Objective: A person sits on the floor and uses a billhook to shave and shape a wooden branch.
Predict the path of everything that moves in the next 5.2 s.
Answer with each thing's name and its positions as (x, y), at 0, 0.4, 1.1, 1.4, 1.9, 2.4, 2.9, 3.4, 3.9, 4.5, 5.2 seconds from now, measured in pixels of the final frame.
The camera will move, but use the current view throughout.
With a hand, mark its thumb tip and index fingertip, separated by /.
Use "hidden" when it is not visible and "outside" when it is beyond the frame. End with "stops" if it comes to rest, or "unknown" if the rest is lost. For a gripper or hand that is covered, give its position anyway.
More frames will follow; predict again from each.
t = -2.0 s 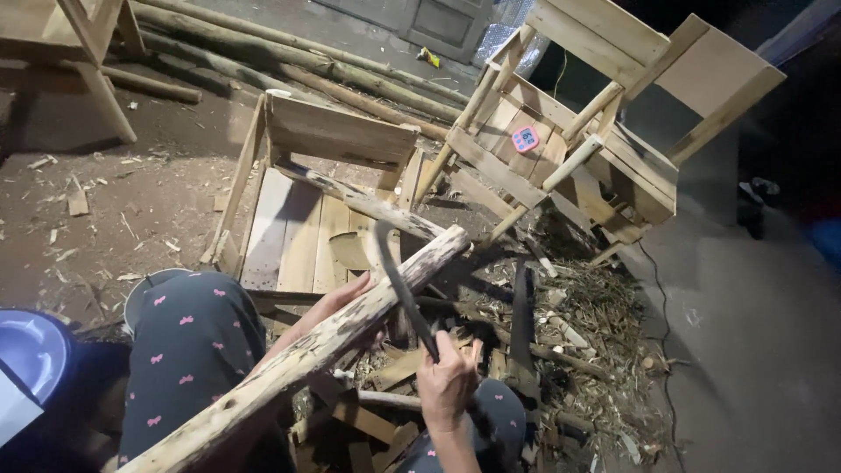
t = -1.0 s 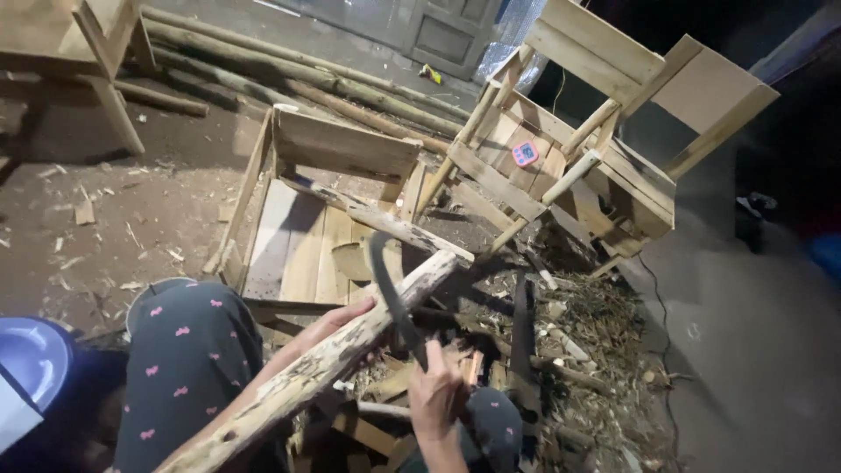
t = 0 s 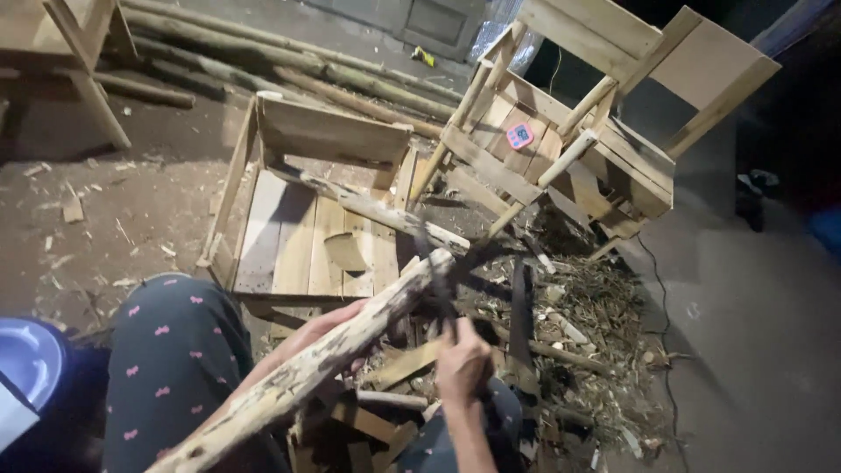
billhook with curved dark blade: (442, 297) (464, 291) (411, 311) (420, 301) (422, 299) (464, 282) (406, 315) (424, 295) (444, 282) (457, 276) (409, 305)
left hand: (354, 314)/(386, 307) (338, 336)/(373, 315) (357, 308)/(378, 318) (359, 321)/(378, 315) (353, 310)/(380, 318) (345, 304)/(374, 311) (329, 328)/(357, 304) (342, 315)/(368, 312) (349, 317)/(377, 317) (354, 315)/(385, 321) (339, 315)/(368, 309)
right hand: (451, 330)/(451, 335) (465, 315)/(463, 331) (427, 335)/(426, 343) (437, 331)/(431, 338) (442, 325)/(437, 330) (468, 311)/(467, 321) (431, 341)/(426, 348) (432, 328)/(431, 330) (446, 312)/(446, 320) (458, 297)/(460, 311) (431, 332)/(426, 339)

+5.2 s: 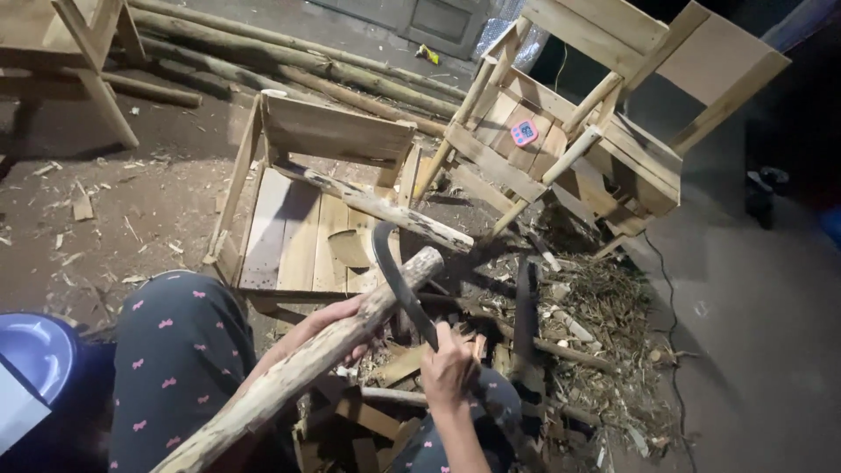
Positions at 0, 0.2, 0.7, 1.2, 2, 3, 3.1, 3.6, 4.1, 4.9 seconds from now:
peeled wooden branch: (300, 369) (299, 364) (294, 381) (275, 375) (290, 373) (300, 376) (303, 372) (281, 373) (286, 342) (329, 344)
billhook with curved dark blade: (414, 310) (409, 306) (439, 284) (436, 288) (393, 319) (430, 282) (430, 282) (466, 274) (435, 287) (363, 338)
left hand: (345, 319)/(373, 313) (303, 347)/(355, 302) (333, 344)/(373, 322) (327, 326)/(367, 309) (346, 302)/(370, 311) (349, 313)/(377, 323) (350, 323)/(378, 321) (342, 297)/(376, 307) (339, 270)/(371, 275) (351, 266)/(375, 275)
right hand: (436, 336)/(431, 343) (426, 333)/(426, 341) (447, 317)/(446, 323) (447, 320)/(447, 328) (414, 342)/(415, 348) (443, 309)/(442, 319) (443, 314)/(444, 316) (469, 304)/(468, 314) (450, 325)/(452, 331) (395, 361)/(395, 372)

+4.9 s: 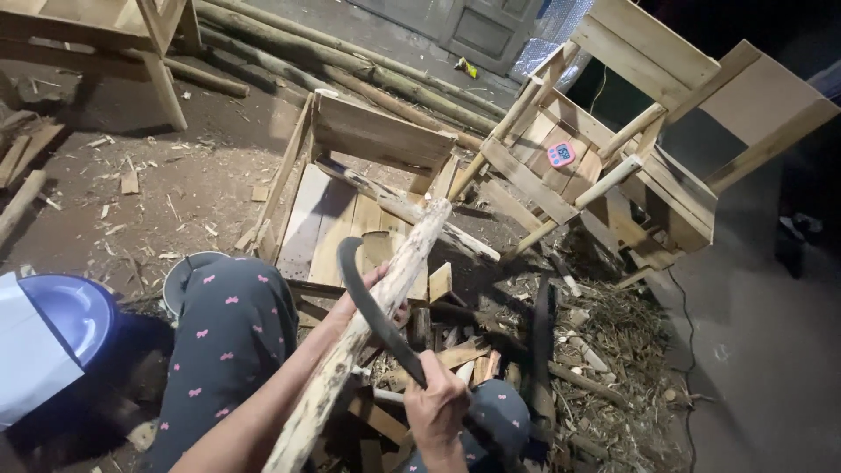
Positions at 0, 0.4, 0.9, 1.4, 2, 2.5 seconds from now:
peeled wooden branch: (355, 339) (357, 344) (361, 355) stops
billhook with curved dark blade: (390, 338) (380, 335) (446, 291) (424, 318) (420, 315) (474, 300)
left hand: (386, 265)/(406, 277) (387, 271)/(405, 290) (392, 296)/(412, 313) (395, 302)/(414, 309) (392, 311)/(411, 328) (385, 344)/(399, 316)
right hand: (419, 365)/(419, 375) (415, 364)/(413, 366) (454, 324)/(454, 336) (445, 357)/(443, 358) (444, 347)/(442, 348) (480, 329)/(478, 344)

